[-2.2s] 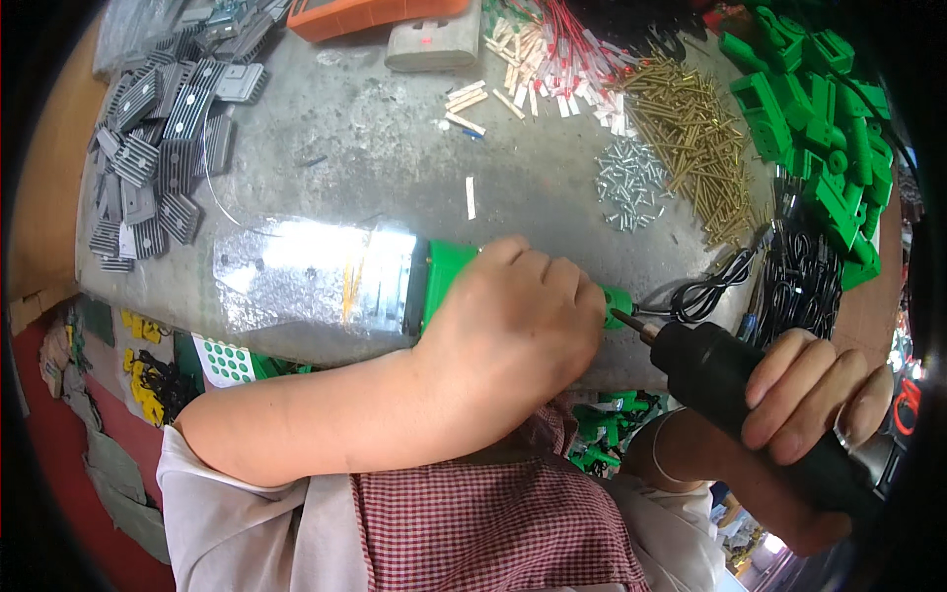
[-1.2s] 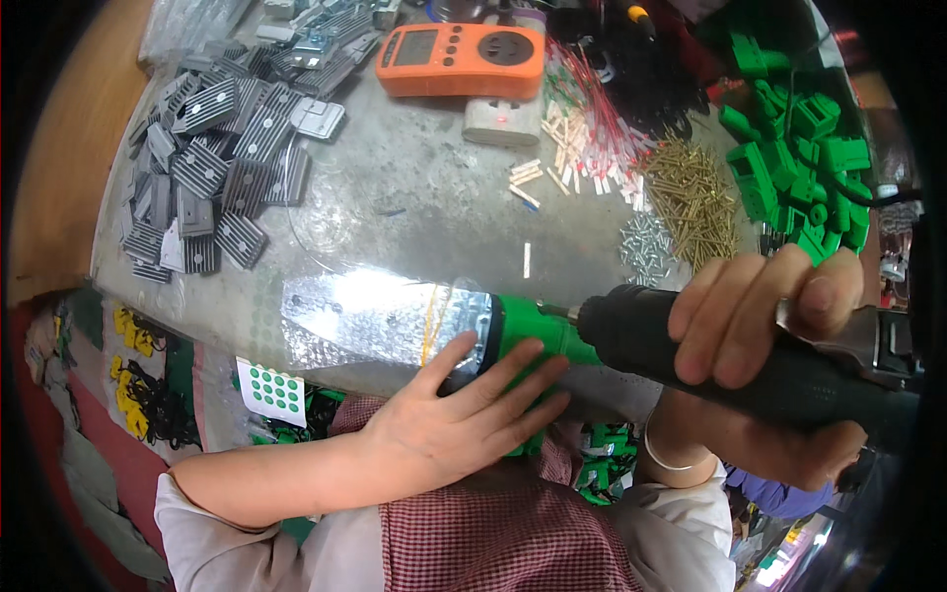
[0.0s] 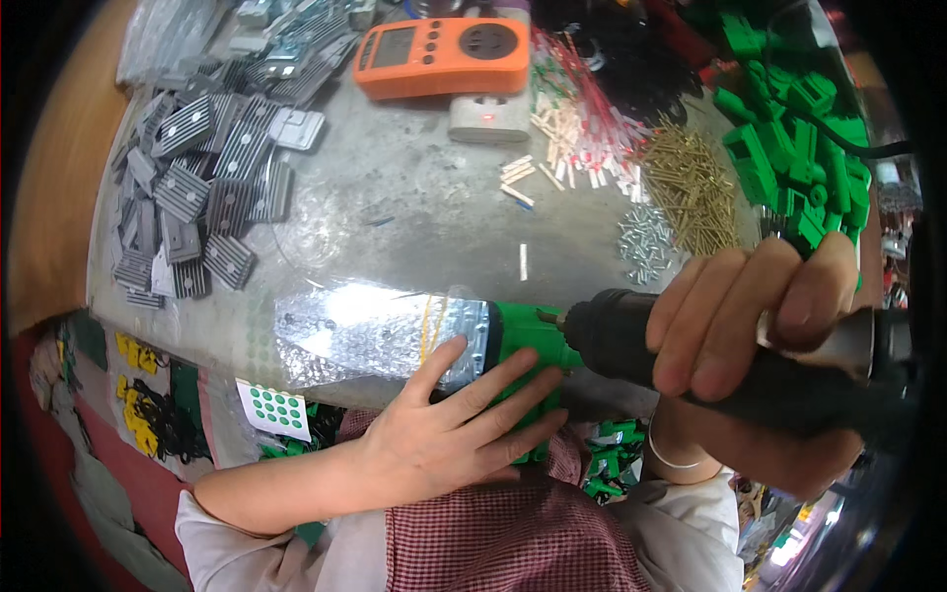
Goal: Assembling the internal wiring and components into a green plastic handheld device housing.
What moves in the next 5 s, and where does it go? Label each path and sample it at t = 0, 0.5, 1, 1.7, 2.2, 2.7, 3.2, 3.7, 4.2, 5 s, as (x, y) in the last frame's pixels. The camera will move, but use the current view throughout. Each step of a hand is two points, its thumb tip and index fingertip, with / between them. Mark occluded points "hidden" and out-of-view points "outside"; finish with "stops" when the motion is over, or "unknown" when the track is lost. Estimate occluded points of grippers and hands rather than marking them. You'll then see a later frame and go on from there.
green device with wrapped metal plate and power cord: (511, 337) (536, 330) (529, 310) (533, 300) (533, 314) (563, 365) (543, 377) (536, 378) (546, 382) (525, 402)
dark electric screwdriver: (725, 363) (672, 361) (623, 540) (694, 530) (657, 527) (776, 383) (719, 370) (701, 363) (705, 359) (688, 363)
left hand: (520, 462)/(552, 413) (523, 440)/(562, 407) (528, 397)/(564, 367) (526, 426)/(571, 369) (542, 416)/(567, 375) (558, 487)/(585, 421) (466, 401)/(513, 354) (512, 418)/(519, 339) (531, 424)/(529, 345) (493, 385)/(485, 375)
right hand: (837, 492)/(812, 302) (835, 492)/(759, 272) outside/(714, 590) outside/(769, 559) (750, 552)/(695, 550) (846, 410)/(846, 338) (780, 376)/(771, 342) (763, 362)/(749, 335) (761, 350)/(745, 326) (757, 345)/(739, 323)

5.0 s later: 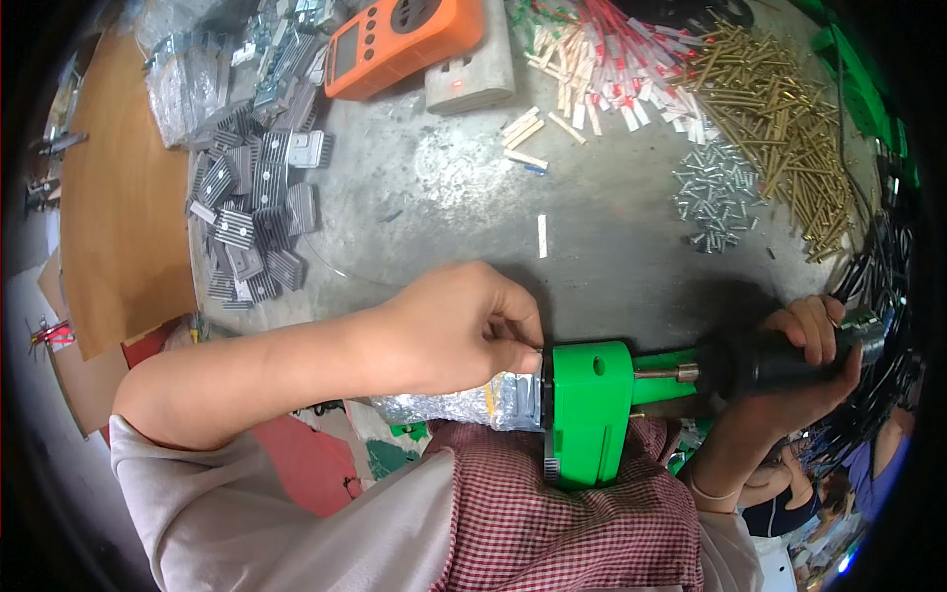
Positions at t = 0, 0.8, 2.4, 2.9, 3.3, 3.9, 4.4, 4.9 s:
green device with wrapped metal plate and power cord: (565, 388) (567, 391) (559, 408) (572, 377) (572, 377) (574, 381) (513, 438) (494, 387)
dark electric screwdriver: (777, 360) (790, 402) (800, 377) (807, 375) (799, 381) (815, 384) hidden (866, 282)
left hand: (528, 367)/(527, 354) (529, 377)/(531, 358) (550, 420)/(546, 343) (553, 391)/(566, 316) (555, 389)/(570, 319) (568, 397)/(575, 316) (500, 377)/(507, 347) (479, 328)/(490, 289)
right hand: (860, 354)/(845, 316) (869, 383)/(860, 352) (861, 411)/(855, 374) (869, 421)/(862, 379) (863, 422)/(855, 389) (864, 426)/(860, 391) unknown

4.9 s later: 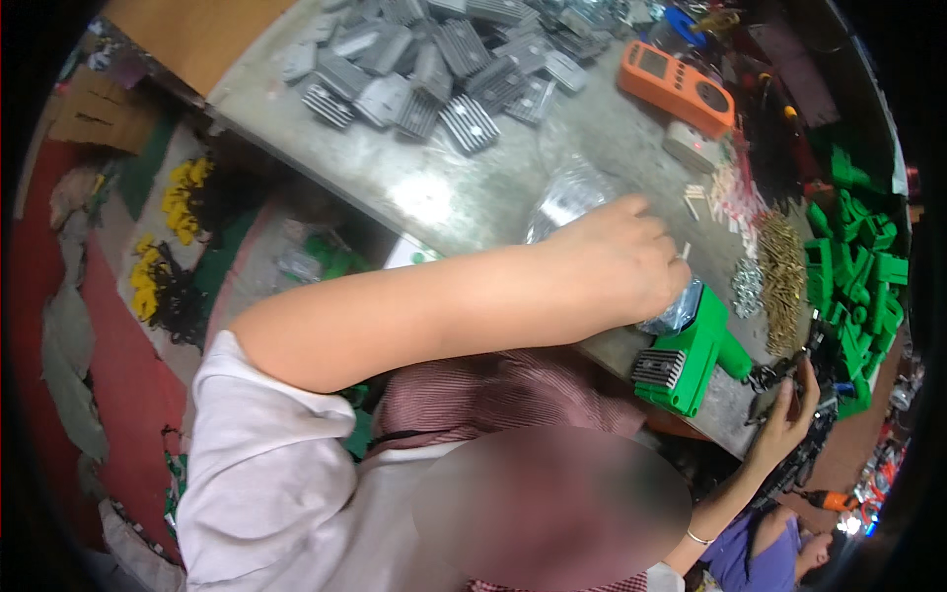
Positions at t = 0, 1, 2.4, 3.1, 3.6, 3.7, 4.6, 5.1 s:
green device with wrapped metal plate and power cord: (698, 317) (685, 324) (744, 375) (265, 377) (267, 390) (271, 386) hidden hidden
dark electric screwdriver: (787, 379) (801, 404) stops
left hand: (623, 291)/(660, 262) (441, 317)/(447, 294) (726, 353)/(773, 318) (282, 370)/(285, 340) (302, 401)/(312, 384) (308, 399)/(315, 382) (213, 111)/(216, 99) outside
right hand: (784, 385)/(801, 366) (465, 322)/(481, 314) (750, 420)/(760, 413) (761, 383)/(764, 372) (773, 384)/(774, 374) (776, 387)/(777, 377) (749, 403)/(751, 396) (739, 407)/(743, 403)

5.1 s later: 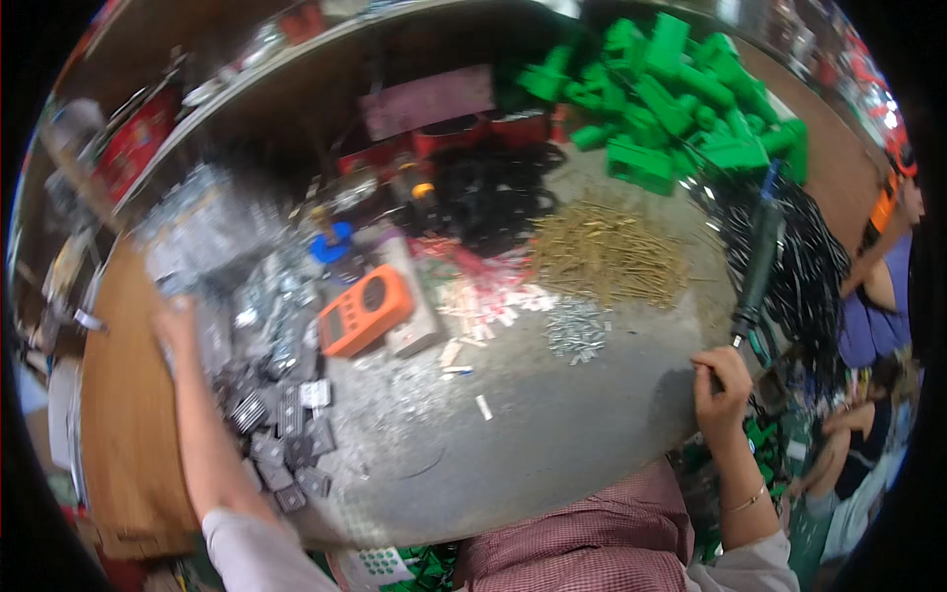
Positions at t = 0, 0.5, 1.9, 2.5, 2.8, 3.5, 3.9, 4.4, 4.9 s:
black plastic ring: hidden hidden (615, 349) (625, 407) (630, 412) (628, 437) (585, 460) (583, 470) (575, 477)
left hand: (191, 292)/(155, 284) (538, 517)/(544, 439) (607, 478)/(594, 438) (604, 450)/(601, 448) (603, 445)/(602, 441) (590, 449)/(586, 448) (582, 489)/(570, 421) (580, 489)/(577, 433) (575, 496)/(575, 447)
right hand: (708, 364)/(706, 360) (553, 211)/(555, 200) (647, 349)/(639, 347) (657, 389)/(648, 395) (654, 415)/(656, 407) (644, 442)/(653, 435) (600, 472)/(607, 457) (600, 461)/(595, 438) (594, 479)/(602, 469)

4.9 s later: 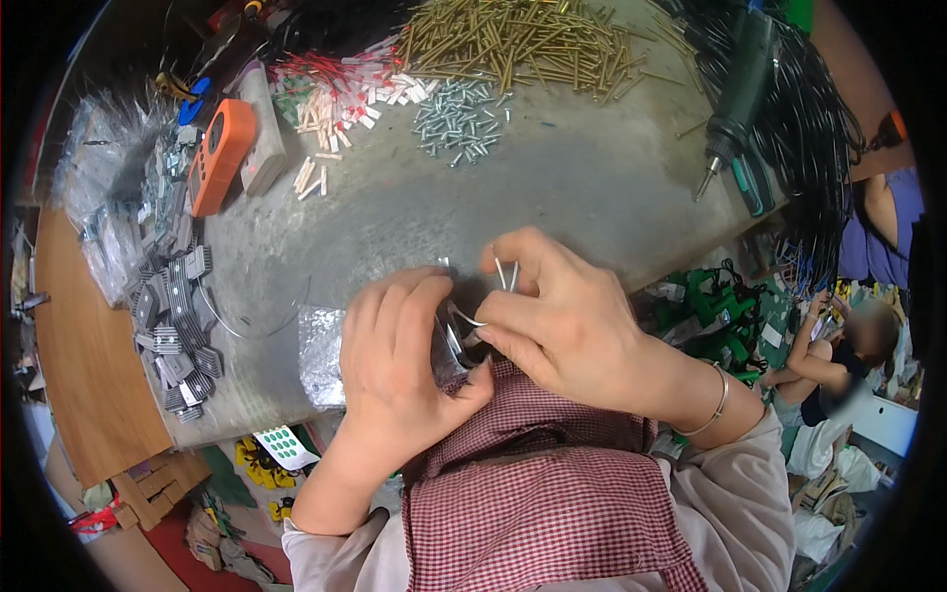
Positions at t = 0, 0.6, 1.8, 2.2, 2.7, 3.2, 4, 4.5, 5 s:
wrapped metal heating plate with white wires: (377, 349) (369, 346) (353, 326) (278, 375) stops
black plastic ring: (465, 329) (451, 319) (431, 302) (389, 320) (389, 320) (389, 320) hidden hidden hidden
green plastic housing with handle: hidden hidden outside outside (272, 297) (296, 313) (341, 268) (361, 281) (343, 293)
pair of long brass screws: hidden hidden hidden hidden hidden (673, 111) (427, 228) (531, 224) (304, 355)
left hand: (475, 356)/(455, 284) (479, 358)/(438, 279) (411, 366)/(374, 298) (319, 417)/(282, 300) (220, 396)/(238, 231) (266, 407)/(295, 257) (358, 366)/(337, 251) (415, 360)/(338, 261) (392, 336)/(301, 258)
right hand: (491, 334)/(503, 320) (473, 321)/(462, 294) outside (401, 36)/outside (659, 77)/(652, 65) (687, 123)/(683, 110) (437, 225)/(416, 174) (529, 230)/(522, 171) (331, 338)/(295, 294)

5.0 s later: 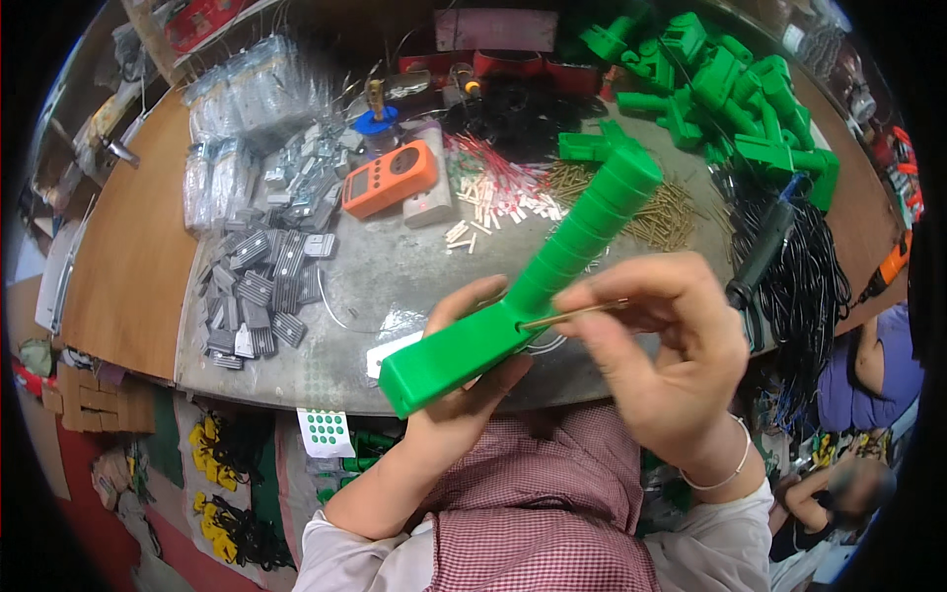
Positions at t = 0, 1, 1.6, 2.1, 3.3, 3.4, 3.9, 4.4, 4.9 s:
dark electric screwdriver: (762, 252) (762, 252) (762, 252) (772, 247) (694, 309) (694, 305) (689, 295) (708, 324) (706, 331)
wrapped metal heating plate with white wires: (397, 352) (441, 358) (441, 356) (430, 361) (440, 357) (439, 355) (434, 357) (436, 368) (439, 368)
green plastic housing with handle: (506, 318) (559, 337) (558, 335) (559, 346) stops
pair of long brass screws: (570, 314) hidden hidden hidden (580, 343) (579, 340) (571, 340) (580, 365) (580, 365)
left hand: (521, 359)/(491, 284) (521, 401)/(514, 317) (533, 415)/(600, 337) (531, 398)/(583, 314) (542, 387)/(584, 310) (540, 390)/(582, 303) (537, 383)/(573, 303) (526, 400)/(510, 332) (526, 399)/(512, 331)
right hand: (584, 311)/(599, 283) (606, 354)/(603, 329) (595, 379)/(594, 348) (753, 267)/(788, 249) (750, 276)/(723, 269) (752, 271)/(723, 267) (745, 257)/(715, 250) (770, 292)/(739, 267) (767, 302)/(737, 280)

